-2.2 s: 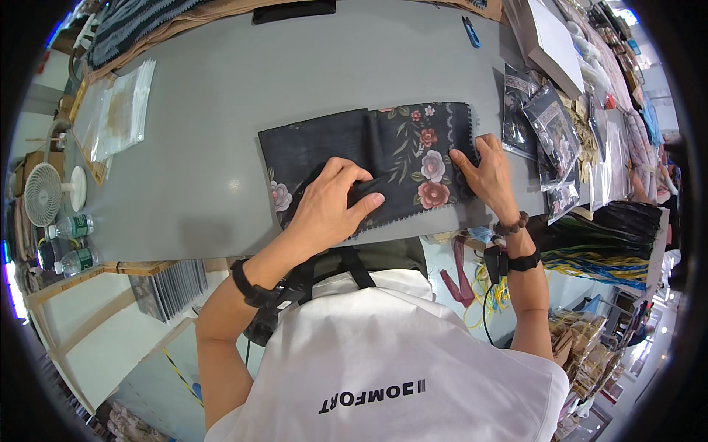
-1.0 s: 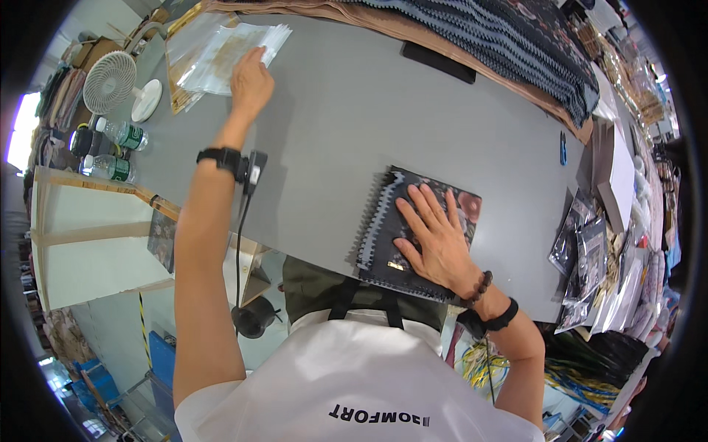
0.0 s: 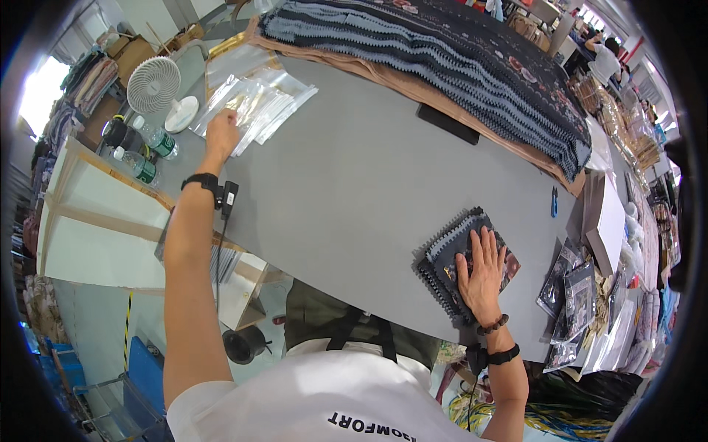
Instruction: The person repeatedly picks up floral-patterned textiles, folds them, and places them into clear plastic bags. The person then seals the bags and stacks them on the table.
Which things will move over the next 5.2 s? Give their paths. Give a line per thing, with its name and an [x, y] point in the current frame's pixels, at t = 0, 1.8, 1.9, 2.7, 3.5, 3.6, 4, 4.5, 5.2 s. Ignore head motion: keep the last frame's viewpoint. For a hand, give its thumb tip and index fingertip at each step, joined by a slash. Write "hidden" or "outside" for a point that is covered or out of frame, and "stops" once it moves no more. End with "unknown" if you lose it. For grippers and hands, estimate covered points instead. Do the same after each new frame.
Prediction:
black scarf with pink and blue flowers: [465, 265] [463, 274] [463, 275] [457, 280] [378, 271] [376, 266] [405, 230] [379, 226] [383, 229]
clear plastic zip bag: [243, 110] [332, 202] [329, 196] [367, 220] [349, 225] [363, 215] [388, 209] [381, 226] [384, 231]
left hand: [232, 121]/[234, 114] [308, 237]/[310, 232] [308, 240]/[310, 234] [399, 247]/[404, 233] [404, 251]/[400, 243] [389, 239]/[382, 232] [376, 266]/[368, 278] [382, 267]/[373, 268] [364, 221]/[365, 193]
right hand: [461, 257]/[476, 233] [437, 218]/[436, 213] [447, 228]/[445, 221] [420, 268]/[427, 242] [330, 288]/[326, 262] [337, 267]/[339, 239] [375, 208]/[403, 172] [343, 218]/[375, 178] [373, 244]/[378, 208]

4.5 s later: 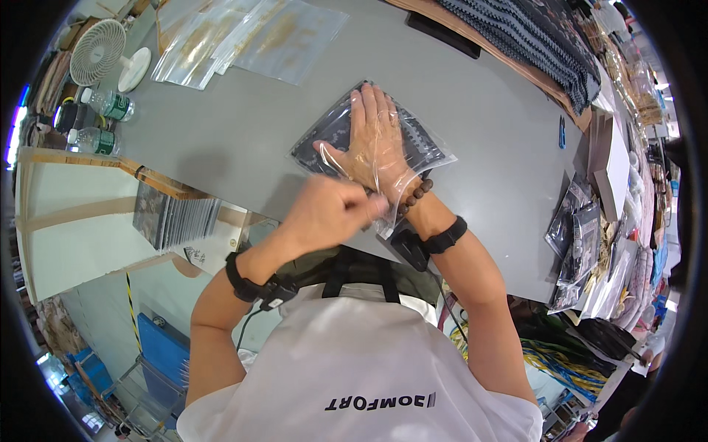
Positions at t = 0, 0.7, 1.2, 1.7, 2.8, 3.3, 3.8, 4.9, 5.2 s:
black scarf with pink and blue flowers: [368, 149] [374, 152] [358, 158] [343, 169] [183, 246] [147, 203] hidden hidden hidden
clear plastic zip bag: [371, 149] [375, 154] [359, 158] [345, 170] [185, 246] [147, 203] hidden hidden hidden
clear plastic zip bag: [292, 40] [292, 40] [292, 40] [292, 40] [292, 40] [292, 40] [297, 35] [200, 47] [200, 47]
left hand: [376, 199]/[366, 199] [350, 145]/[349, 112] [367, 156]/[366, 116] [321, 217]/[309, 223] [180, 277]/[181, 277] [154, 198]/[151, 191] [296, 67]/[292, 57] outside outside
right hand: [325, 144]/[360, 94] [363, 171]/[366, 128] [376, 214]/[407, 145] [401, 239]/[404, 226] [410, 204]/[410, 204] [410, 200]/[409, 201] [402, 202]/[401, 202] [538, 19]/[540, 23] [555, 9]/[554, 16]

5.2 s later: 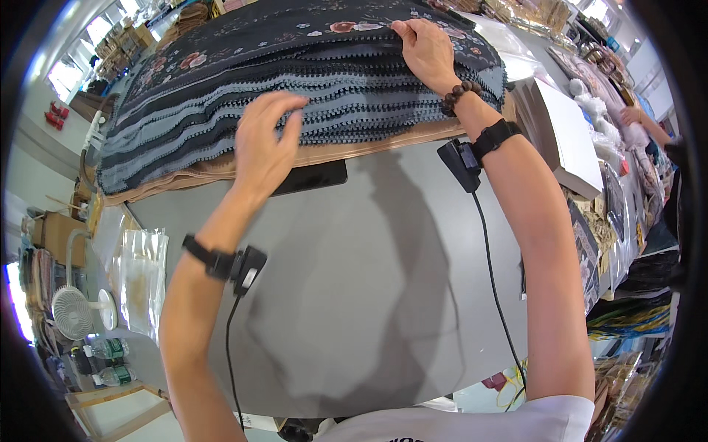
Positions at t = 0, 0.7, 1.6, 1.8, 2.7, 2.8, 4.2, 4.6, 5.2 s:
black scarf with pink and blue flowers: [304, 24] [333, 10] [347, 28] [348, 27] [304, 55] [302, 70] [330, 305] [328, 434] [338, 295]
left hand: [294, 115]/[300, 103] [304, 9]/[306, 20] [428, 46]/[430, 74] [439, 55]/[431, 75] [159, 124]/[161, 125] [144, 154]/[148, 154] [65, 256]/[64, 221] [103, 429]/[89, 409] [193, 307]/[198, 302]
right hand: [394, 24]/[401, 31] [450, 40]/[445, 21] [484, 118]/[472, 98] [480, 100]/[469, 79] [637, 164]/[633, 162] [639, 162]/[636, 160] [597, 78]/[577, 76] [658, 310]/[646, 298] [466, 223]/[471, 217]

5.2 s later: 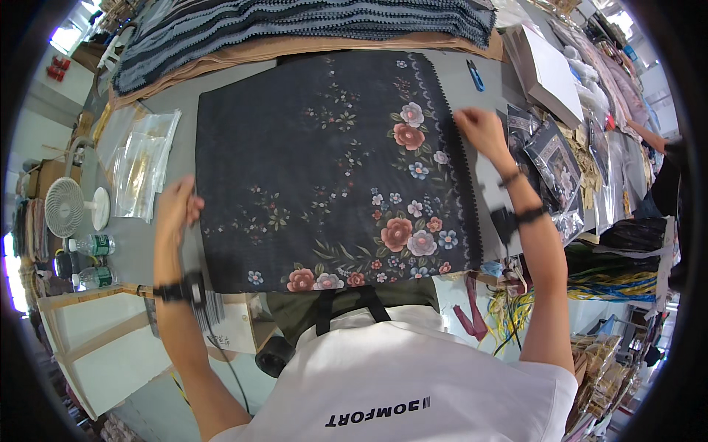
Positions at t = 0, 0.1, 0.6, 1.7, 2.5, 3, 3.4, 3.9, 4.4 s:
black scarf with pink and blue flowers: [332, 177] [333, 178] [329, 211] [336, 209] [369, 201] [341, 205] [344, 208] [352, 213] [366, 175]
clear plastic zip bag: [146, 164] [146, 164] [146, 164] [146, 164] [146, 164] [146, 164] [146, 166] [146, 175] [237, 184]
left hand: [191, 179]/[196, 181] [198, 145]/[202, 151] [183, 213]/[182, 203] [218, 242]/[214, 236] [367, 198]/[363, 172] [299, 206]/[292, 190] [156, 171]/[152, 164] [159, 190]/[155, 191] [255, 230]/[253, 225]
right hand: [453, 115]/[459, 117] [432, 86]/[444, 86] [469, 152]/[464, 147] [469, 195]/[472, 184] [424, 181]/[416, 161] [316, 210]/[301, 185] [332, 182]/[327, 157] [338, 182]/[326, 152] [306, 204]/[297, 180]

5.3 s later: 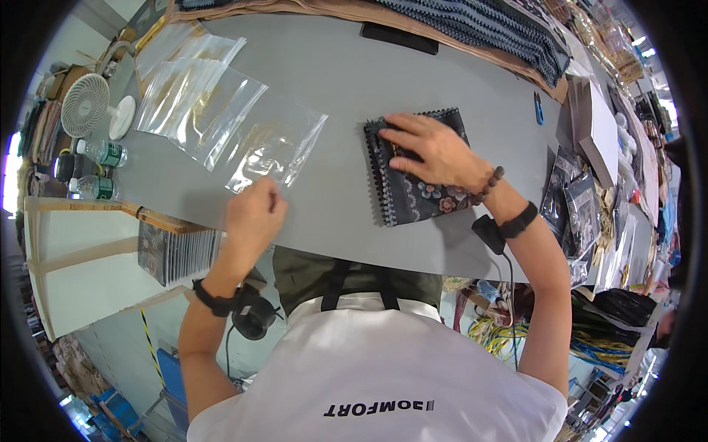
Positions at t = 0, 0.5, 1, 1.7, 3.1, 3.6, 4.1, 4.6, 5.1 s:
black scarf with pink and blue flowers: [420, 168] [419, 202] [397, 194] [368, 174] [340, 175] [331, 181] [326, 184] [316, 213] [153, 253]
clear plastic zip bag: [274, 149] [316, 152] [315, 164] [348, 152] [341, 176] [332, 184] [327, 186] [311, 216] [154, 253]
left hand: [280, 199]/[278, 187] [353, 197]/[364, 163] [351, 163]/[345, 139] [343, 206]/[334, 216] [341, 187]/[344, 151] [343, 199]/[337, 159] [347, 259]/[353, 270] [318, 267]/[326, 264] [159, 279]/[158, 277]
right hand: [390, 153]/[385, 127] [385, 207]/[388, 169] [354, 193]/[358, 150] [341, 170]/[361, 117] [338, 206]/[349, 154] [363, 211]/[364, 172] [359, 260]/[360, 266] [389, 211]/[395, 215] [390, 210]/[393, 213]

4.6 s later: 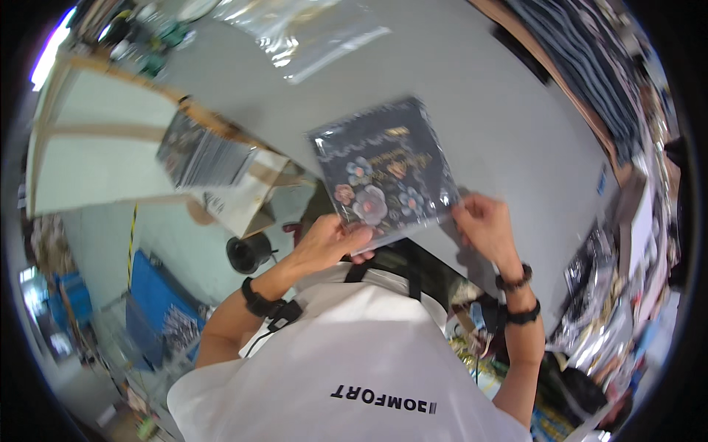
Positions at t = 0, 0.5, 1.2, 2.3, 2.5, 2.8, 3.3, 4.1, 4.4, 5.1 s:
black scarf with pink and blue flowers: [383, 175] [178, 151] hidden hidden hidden hidden hidden hidden hidden hidden
clear plastic zip bag: [383, 176] [178, 151] hidden hidden hidden hidden hidden hidden hidden hidden
clear plastic zip bag: [326, 39] [326, 39] [326, 26] outside stops
black floral scarf with lace-pattern bands: hidden hidden outside [584, 6] [590, 8] [592, 11] [605, 28] [632, 51] [637, 57] hidden
left hand: [364, 230]/[369, 229] [172, 179]/[171, 178] [314, 50]/[300, 25] [516, 5]/[519, 3] [577, 39]/[577, 38] [606, 39]/[600, 47] [581, 13]/[578, 19] [650, 101]/[644, 101] [658, 104]/[653, 104] [632, 61]/[624, 75]
right hand: [455, 205]/[455, 210] [456, 204]/[454, 208] [453, 208]/[452, 208] [611, 71]/[610, 73] [623, 69]/[622, 71] [627, 67]/[629, 68] [646, 135]/[650, 132] [649, 146]/[652, 135] [640, 123]/[662, 124] [673, 200]/[678, 193]

